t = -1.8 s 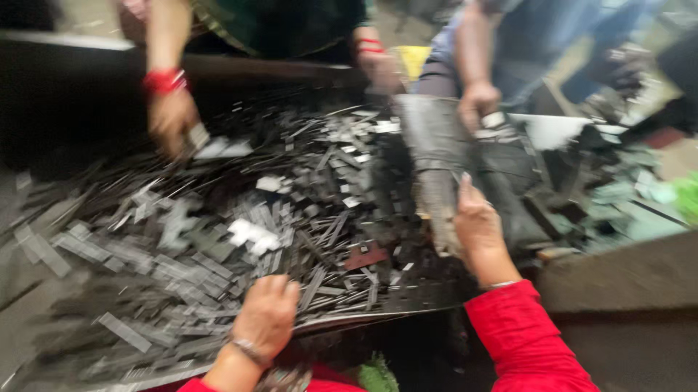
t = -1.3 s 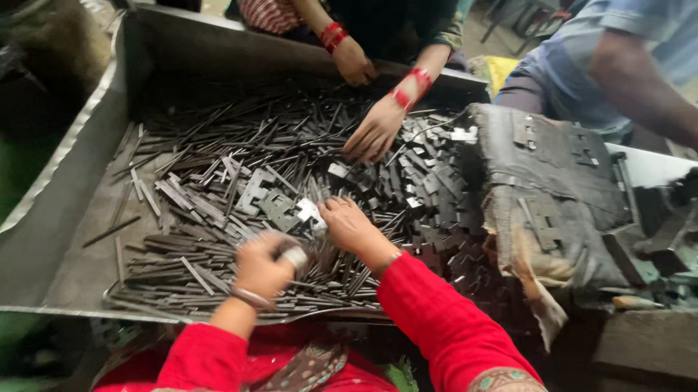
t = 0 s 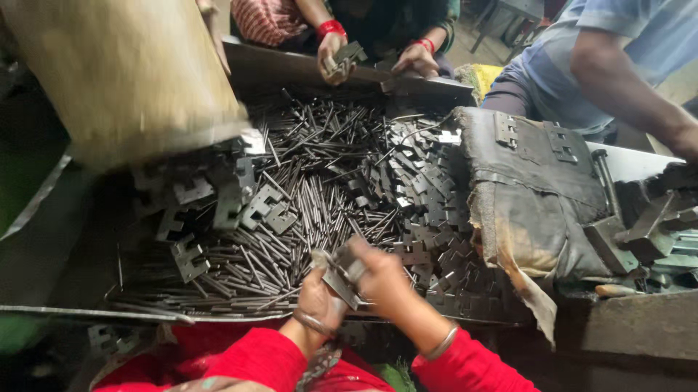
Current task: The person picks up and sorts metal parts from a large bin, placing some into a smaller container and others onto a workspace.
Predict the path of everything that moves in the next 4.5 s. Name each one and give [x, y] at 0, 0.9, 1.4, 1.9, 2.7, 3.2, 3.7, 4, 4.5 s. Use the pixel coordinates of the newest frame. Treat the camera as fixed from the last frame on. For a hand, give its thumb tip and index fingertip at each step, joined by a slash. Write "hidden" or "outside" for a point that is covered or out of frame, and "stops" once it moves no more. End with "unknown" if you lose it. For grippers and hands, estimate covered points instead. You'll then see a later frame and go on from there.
notched steel hinge leaf: [349, 265] [543, 208] [527, 221] hidden hidden hidden hidden hidden hidden
notched steel hinge leaf: [338, 284] [543, 208] [527, 221] hidden hidden hidden hidden hidden hidden
notched steel hinge leaf: hidden hidden hidden [398, 201] [396, 249] [390, 275] [356, 256] [336, 272] [511, 195]
notched steel hinge leaf: hidden hidden hidden hidden [225, 248] [289, 250] [261, 267] [332, 271] [511, 195]
left hand: [322, 258]/[340, 253] [308, 302]/[313, 286] [252, 273]/[229, 262] [241, 272]/[235, 270] [235, 246]/[236, 229] [280, 255]/[283, 250] [287, 262]/[286, 250] [340, 261]/[347, 256] [233, 273]/[231, 271]
right hand: [353, 261]/[348, 247] [542, 221]/[548, 192] [413, 255]/[406, 231] [398, 213]/[395, 193] [414, 241]/[409, 236] [407, 258]/[402, 250] [364, 256]/[360, 234] [354, 285]/[342, 249] [514, 211]/[525, 182]

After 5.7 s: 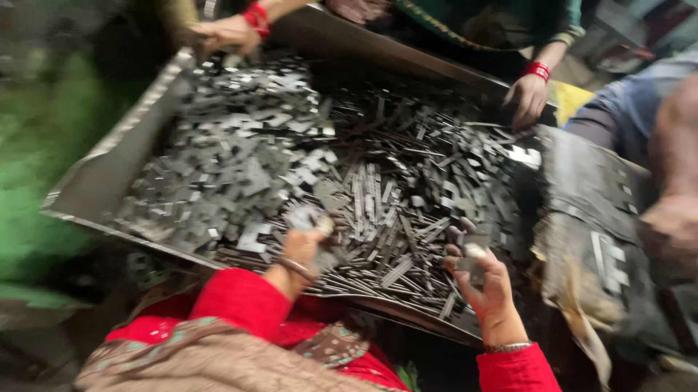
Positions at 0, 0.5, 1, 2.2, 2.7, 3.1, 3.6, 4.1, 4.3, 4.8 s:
notched steel hinge leaf: [472, 256] [394, 237] [612, 244] [607, 254] [607, 254] hidden hidden hidden hidden hidden
notched steel hinge leaf: [309, 231] [391, 235] [612, 244] [607, 254] [607, 254] hidden hidden hidden hidden hidden
notched steel hinge leaf: hidden hidden hidden [466, 251] [361, 252] [435, 240] [585, 237] [595, 249] [595, 249] hidden
notched steel hinge leaf: hidden hidden [258, 183] [335, 238] [347, 251] [435, 240] [585, 237] [595, 249] [595, 249] hidden
notched steel hinge leaf: hidden hidden hidden hidden hidden hidden [325, 239] [326, 204] [355, 230] [340, 231]
left hand: [329, 233]/[333, 222] [357, 238]/[349, 222] [282, 205]/[284, 198] [332, 240]/[337, 235] [351, 238]/[369, 242] [315, 230]/[311, 219] [319, 230]/[319, 226] [333, 217]/[335, 199] [346, 227]/[348, 220] [356, 225]/[362, 218]
right hand: [467, 250]/[462, 225] [415, 242]/[407, 224] [606, 247]/[618, 232] [484, 247]/[481, 234] [364, 255]/[365, 223] [447, 243]/[436, 229] [570, 238]/[573, 218] [448, 270]/[451, 239] [448, 283]/[449, 247] [449, 250]/[444, 227]

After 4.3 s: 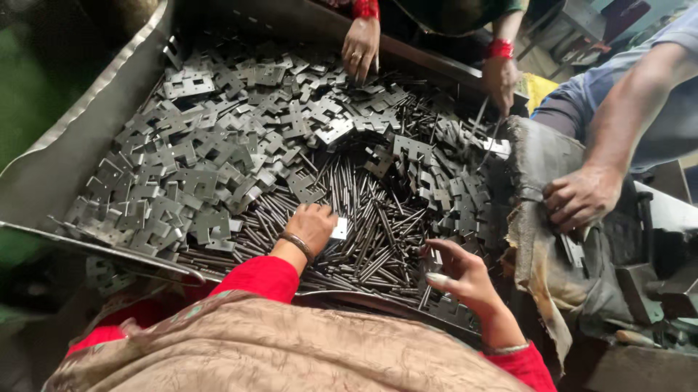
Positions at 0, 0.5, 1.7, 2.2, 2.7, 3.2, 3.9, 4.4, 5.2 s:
notched steel hinge leaf: [337, 228] [322, 229] [564, 239] [564, 239] hidden hidden hidden hidden hidden
notched steel hinge leaf: [433, 265] [420, 250] [564, 239] [564, 239] hidden hidden hidden hidden hidden
notched steel hinge leaf: hidden hidden [335, 220] [358, 256] [281, 220] [408, 249] [573, 246] [573, 246] hidden
notched steel hinge leaf: hidden hidden hidden [440, 258] [438, 247] [410, 251] [573, 246] [573, 246] hidden
notched steel hinge leaf: hidden hidden hidden hidden hidden hidden hidden [277, 204] [299, 262]
left hand: [328, 225]/[330, 218] [338, 223]/[344, 216] [309, 210]/[306, 197] [349, 257]/[344, 256] [300, 214]/[307, 212] [370, 260]/[366, 238] [265, 249]/[255, 234] [306, 220]/[309, 197] [292, 254]/[294, 253]
right hand: [430, 279]/[430, 244] [430, 247]/[425, 224] [447, 256]/[438, 238] [446, 261]/[451, 254] [440, 259]/[443, 237] [425, 257]/[417, 236] [518, 249]/[523, 226] [444, 271]/[449, 258] [470, 252]/[469, 243]

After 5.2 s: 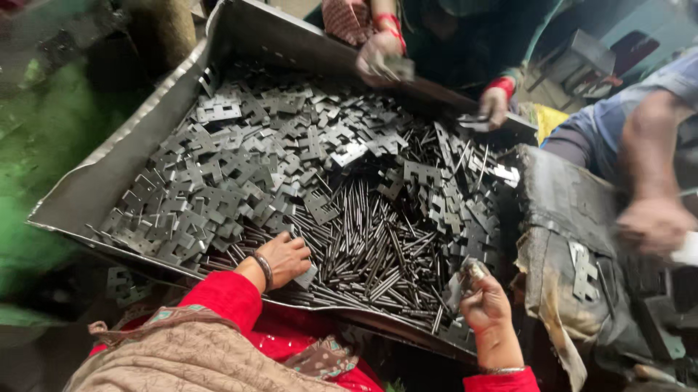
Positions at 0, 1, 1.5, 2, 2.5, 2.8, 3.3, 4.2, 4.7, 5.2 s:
notched steel hinge leaf: [304, 274] [375, 267] [580, 263] [568, 275] [568, 275] [568, 275] hidden hidden hidden hidden
notched steel hinge leaf: [460, 285] [383, 277] [580, 263] [568, 275] [568, 275] [568, 275] hidden hidden hidden hidden
notched steel hinge leaf: hidden hidden hidden [314, 243] [315, 280] [315, 283] [313, 278] [257, 250] [333, 273] [398, 258]
left hand: [298, 267]/[300, 267] [382, 259]/[396, 254] [279, 238]/[280, 234] [324, 246]/[325, 241] [302, 274]/[302, 275] [301, 279]/[304, 281] [305, 288]/[308, 278] [267, 243]/[269, 228] [334, 259]/[354, 251] [280, 210]/[252, 188]
right hand: [473, 270]/[471, 261] [386, 288]/[384, 255] [575, 281]/[591, 243] [483, 333]/[461, 280] [486, 325]/[473, 309] [485, 335]/[479, 315] [438, 261]/[441, 243] [426, 263]/[433, 249] [372, 285]/[370, 266] [414, 269]/[407, 248]

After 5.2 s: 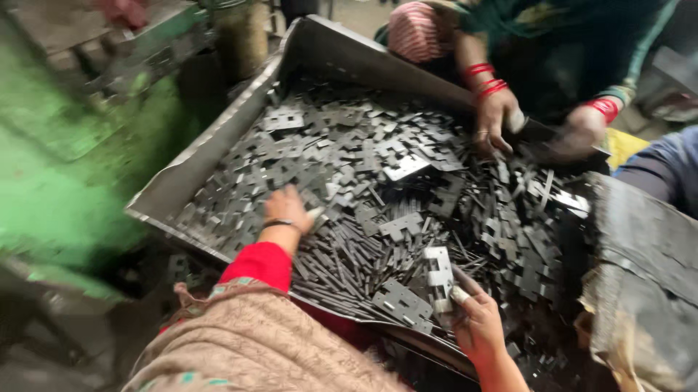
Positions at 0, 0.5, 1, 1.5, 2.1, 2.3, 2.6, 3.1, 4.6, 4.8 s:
notched steel hinge leaf: [440, 278] [632, 279] [639, 301] [639, 301] hidden hidden hidden hidden hidden hidden
notched steel hinge leaf: hidden hidden [344, 219] [343, 282] [341, 284] [351, 288] [337, 249] [376, 301] [656, 320] [656, 320]
notched steel hinge leaf: hidden hidden [425, 290] [460, 290] [478, 281] [472, 287] [479, 286] [385, 299] [656, 320] [656, 320]
left hand: [320, 218]/[295, 195] [312, 279]/[311, 278] [320, 243]/[313, 211] [327, 276]/[326, 277] [324, 283]/[331, 276] [334, 279]/[339, 278] [343, 242]/[349, 237] [379, 283]/[396, 286] [307, 255]/[305, 240] [340, 260]/[343, 249]
right hand: [453, 290]/[447, 268] [604, 301]/[624, 275] [439, 302]/[435, 272] [470, 294]/[470, 279] [488, 273]/[471, 254] [483, 272]/[462, 255] [473, 279]/[470, 267] [405, 335]/[393, 324] [515, 304]/[521, 285] [404, 325]/[407, 300]

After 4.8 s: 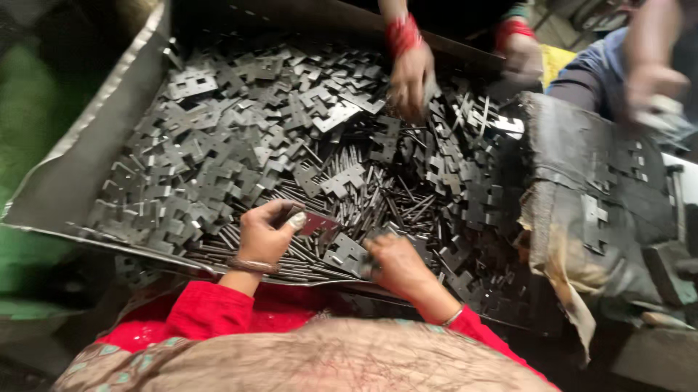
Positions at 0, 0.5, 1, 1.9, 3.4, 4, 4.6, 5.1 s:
notched steel hinge leaf: [313, 224] [280, 202] [316, 226] [426, 220] [605, 216] [605, 216] [605, 216] hidden
notched steel hinge leaf: [376, 242] [391, 240] [405, 240] [426, 220] [605, 216] [605, 216] [605, 216] hidden
notched steel hinge leaf: hidden hidden hidden hidden [317, 230] [310, 178] [294, 229] [295, 235]
notched steel hinge leaf: hidden hidden hidden hidden [433, 215] [397, 202] [401, 196] [417, 203]
left hand: [294, 218]/[296, 206] [264, 204]/[256, 198] [300, 217]/[307, 210] [225, 213]/[212, 209] [312, 234]/[322, 223] [291, 187]/[289, 182] [304, 223]/[305, 200] [297, 218]/[305, 210]
right hand: [371, 269]/[370, 245] [404, 245]/[405, 236] [434, 247]/[433, 237] [440, 229]/[429, 214] [428, 228]/[428, 207] [396, 212]/[400, 190] [409, 204]/[401, 188] [415, 218]/[409, 207]

